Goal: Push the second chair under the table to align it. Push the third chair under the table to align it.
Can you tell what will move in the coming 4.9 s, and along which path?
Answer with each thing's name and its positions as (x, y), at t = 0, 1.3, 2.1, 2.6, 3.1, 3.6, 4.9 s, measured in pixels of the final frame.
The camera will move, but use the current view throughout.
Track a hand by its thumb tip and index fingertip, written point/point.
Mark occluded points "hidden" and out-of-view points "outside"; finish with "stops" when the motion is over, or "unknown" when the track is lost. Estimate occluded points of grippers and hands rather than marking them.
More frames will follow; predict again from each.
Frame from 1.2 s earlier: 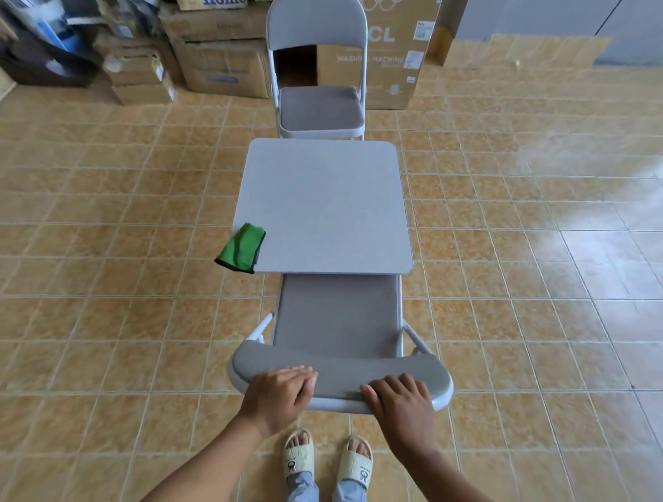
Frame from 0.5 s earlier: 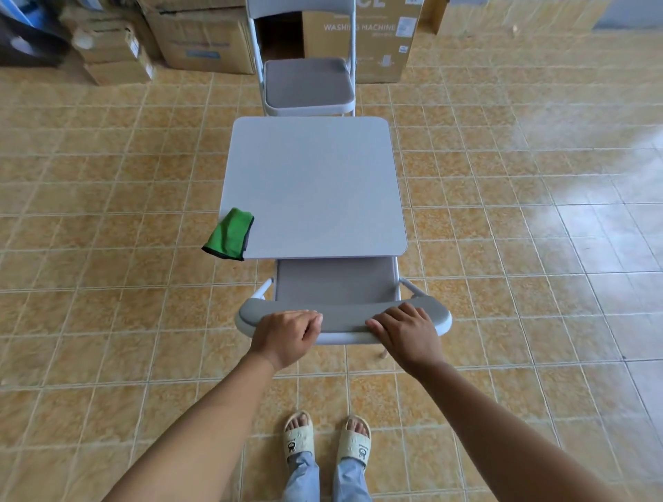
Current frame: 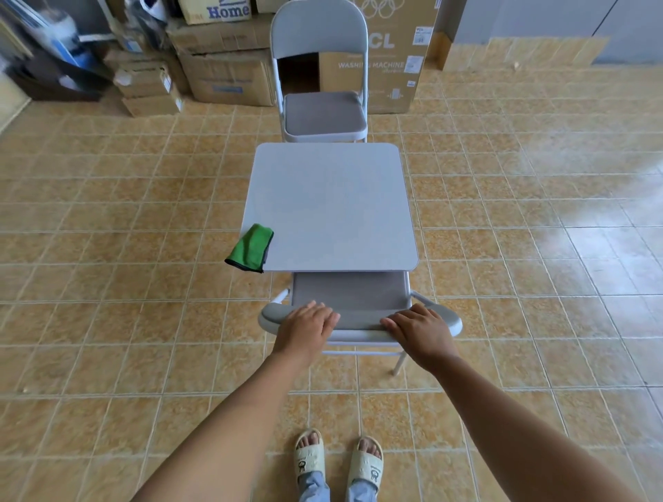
gray folding chair: (354, 308) (351, 271) stops
left hand: (333, 315)/(329, 309) (63, 239)/(58, 234) (83, 101)/(81, 103) (108, 44)/(110, 46) (189, 5)/(195, 8) outside (332, 3)/(336, 19)
right hand: (387, 318)/(389, 325) (118, 228)/(140, 220) (129, 98)/(143, 99) (145, 51)/(161, 58) (217, 25)/(230, 34) outside/(292, 12) (306, 4)/(311, 17)

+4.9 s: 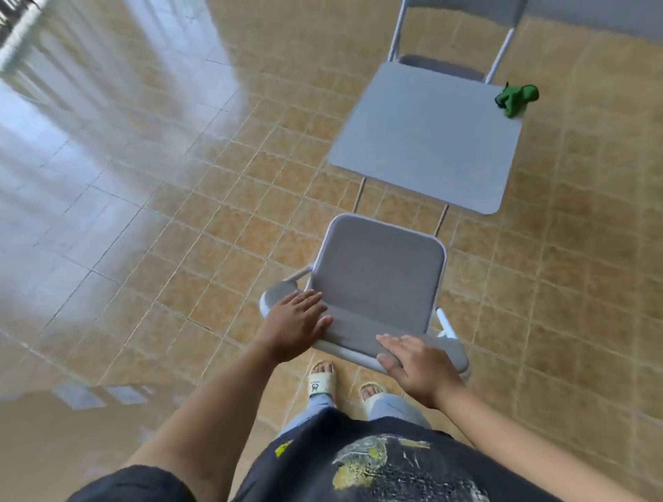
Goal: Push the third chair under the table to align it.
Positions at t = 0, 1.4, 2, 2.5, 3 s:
gray folding chair: (371, 300) (371, 276) (386, 255) (397, 236) (400, 226)
left hand: (327, 314)/(326, 304) (332, 282)/(333, 283) (358, 251)/(355, 253) (377, 207)/(373, 208) (385, 187)/(377, 190)
right hand: (381, 355)/(377, 333) (378, 307)/(385, 307) (407, 275)/(412, 276) (425, 226)/(427, 242) (431, 207)/(435, 216)

